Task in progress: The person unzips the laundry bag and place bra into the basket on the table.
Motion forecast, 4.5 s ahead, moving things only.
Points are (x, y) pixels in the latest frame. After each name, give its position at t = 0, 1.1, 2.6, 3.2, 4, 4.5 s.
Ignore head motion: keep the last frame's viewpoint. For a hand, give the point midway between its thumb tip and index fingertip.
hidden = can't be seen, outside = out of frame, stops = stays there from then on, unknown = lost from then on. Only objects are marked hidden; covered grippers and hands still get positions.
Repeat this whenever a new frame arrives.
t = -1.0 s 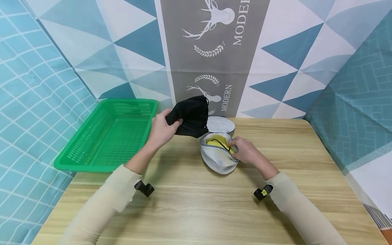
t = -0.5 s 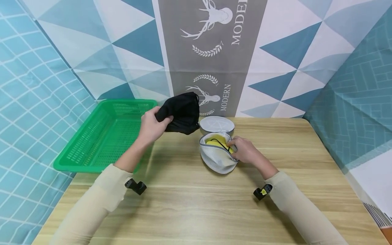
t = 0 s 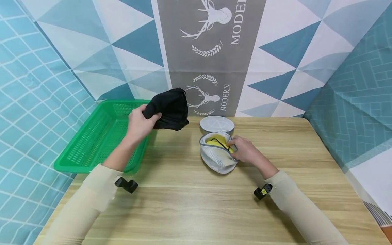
black bra: (170, 109) (147, 103) (126, 98) (124, 103) (120, 104) (121, 106)
left hand: (154, 112) (132, 107) (111, 100) (107, 105) (99, 107) (99, 109)

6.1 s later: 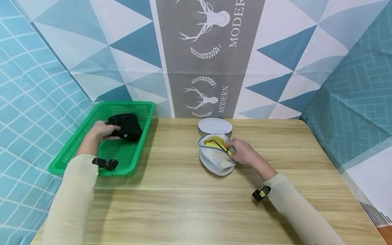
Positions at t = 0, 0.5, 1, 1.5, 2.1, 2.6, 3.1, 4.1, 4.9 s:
left hand: (108, 125) (106, 124) (105, 122) (103, 119) (105, 113) (111, 109) (126, 108) (156, 114) (180, 120)

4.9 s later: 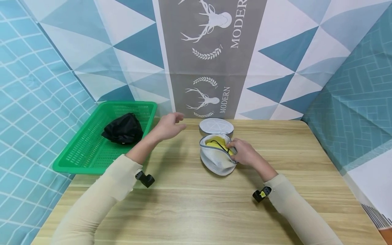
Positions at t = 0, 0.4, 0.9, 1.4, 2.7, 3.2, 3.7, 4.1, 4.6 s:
left hand: (181, 120) (191, 126) (205, 135) (212, 142) (206, 152) (206, 149) (205, 150) (205, 154) (206, 154)

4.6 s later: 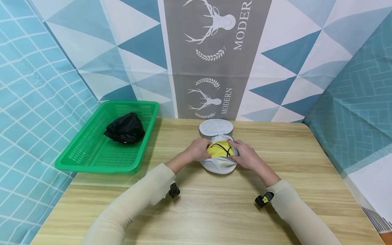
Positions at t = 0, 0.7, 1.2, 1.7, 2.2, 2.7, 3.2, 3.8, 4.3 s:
yellow bra with black trim: (220, 149) (221, 150) (220, 149) (217, 140) (218, 145) (217, 143) (216, 140) (213, 134) (212, 127)
left hand: (207, 155) (207, 155) (205, 152) (200, 143) (204, 145) (202, 144) (200, 140) (197, 133) (196, 126)
right hand: (226, 149) (228, 154) (228, 152) (228, 155) stops

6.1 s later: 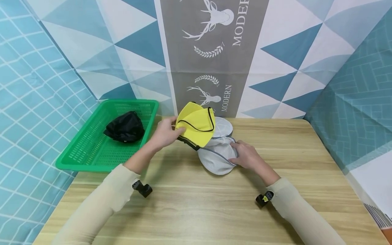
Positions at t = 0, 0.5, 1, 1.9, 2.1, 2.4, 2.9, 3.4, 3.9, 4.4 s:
yellow bra with black trim: (196, 125) (187, 122) (176, 121) (159, 113) (156, 110) (151, 107) (143, 104) (135, 101) (129, 105) (127, 108)
left hand: (180, 125) (171, 123) (161, 122) (144, 115) (140, 112) (135, 109) (126, 106) (119, 103) (112, 108) (109, 111)

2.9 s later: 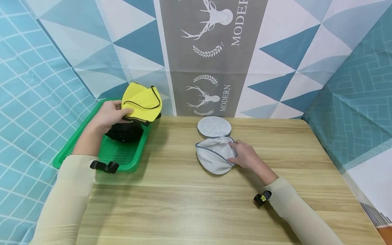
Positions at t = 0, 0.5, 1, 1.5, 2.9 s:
yellow bra with black trim: (142, 103) (134, 100) (127, 104) (125, 107) (123, 120)
left hand: (125, 105) (117, 102) (110, 107) (107, 110) (106, 129)

